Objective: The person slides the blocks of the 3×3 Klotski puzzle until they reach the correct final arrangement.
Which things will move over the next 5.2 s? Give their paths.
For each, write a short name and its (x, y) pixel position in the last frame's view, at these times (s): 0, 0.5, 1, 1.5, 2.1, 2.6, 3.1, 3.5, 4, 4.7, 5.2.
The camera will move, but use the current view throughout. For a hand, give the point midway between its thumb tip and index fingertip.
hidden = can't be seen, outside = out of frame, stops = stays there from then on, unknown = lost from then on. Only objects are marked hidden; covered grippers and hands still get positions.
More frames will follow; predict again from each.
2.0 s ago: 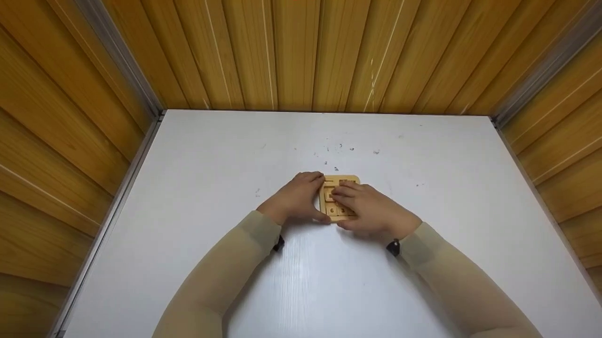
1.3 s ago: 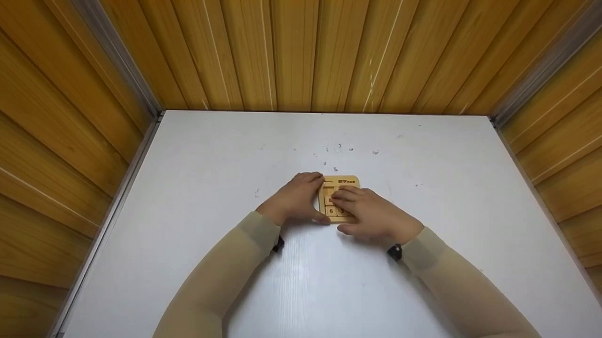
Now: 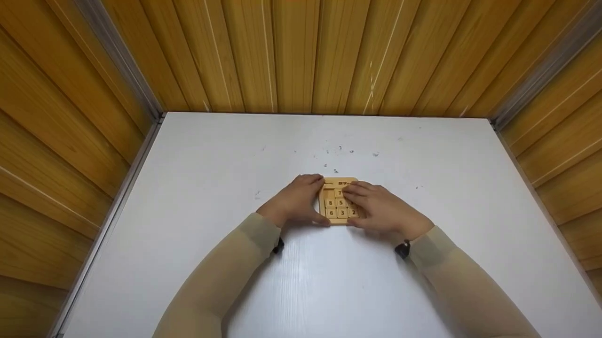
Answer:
right hand: (350, 211) (349, 211) (348, 210) (345, 211) (340, 211) (343, 209) (362, 207) (363, 209) (362, 211) (357, 211) (355, 211)

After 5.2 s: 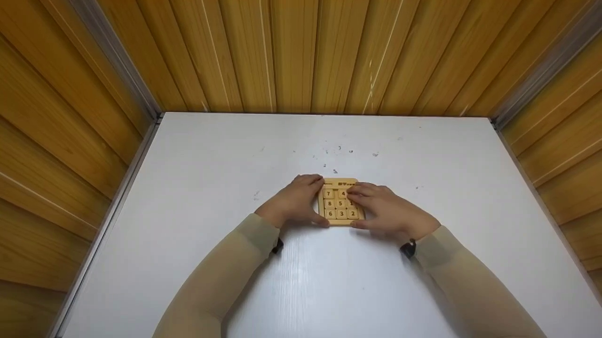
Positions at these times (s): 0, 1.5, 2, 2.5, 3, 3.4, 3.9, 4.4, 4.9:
right hand: (354, 212) (359, 214) (362, 221) (362, 222) (361, 219) (360, 217) (360, 215) stops

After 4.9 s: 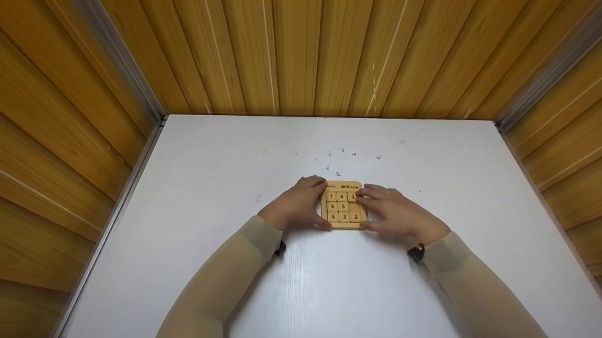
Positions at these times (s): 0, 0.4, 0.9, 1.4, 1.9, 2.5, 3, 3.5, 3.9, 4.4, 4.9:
right hand: (363, 214) (365, 216) (366, 227) (366, 235) (366, 237) (365, 235) (365, 230) (365, 226) (364, 225) (363, 228) (358, 234)

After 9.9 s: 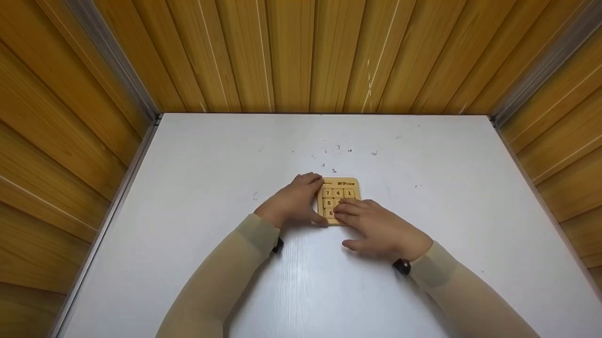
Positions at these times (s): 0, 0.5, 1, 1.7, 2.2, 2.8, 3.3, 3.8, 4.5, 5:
right hand: (344, 232) (345, 232) (347, 231) (351, 231) (353, 230) (350, 227) (343, 219) stops

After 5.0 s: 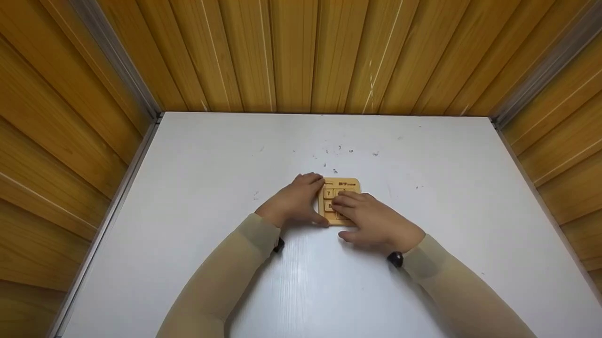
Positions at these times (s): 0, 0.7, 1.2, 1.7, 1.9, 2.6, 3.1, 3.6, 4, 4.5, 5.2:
right hand: (342, 222) (342, 228) (342, 230) (343, 224) (343, 217) (338, 210) (339, 210) (340, 212) (340, 213) (341, 217) (342, 221)

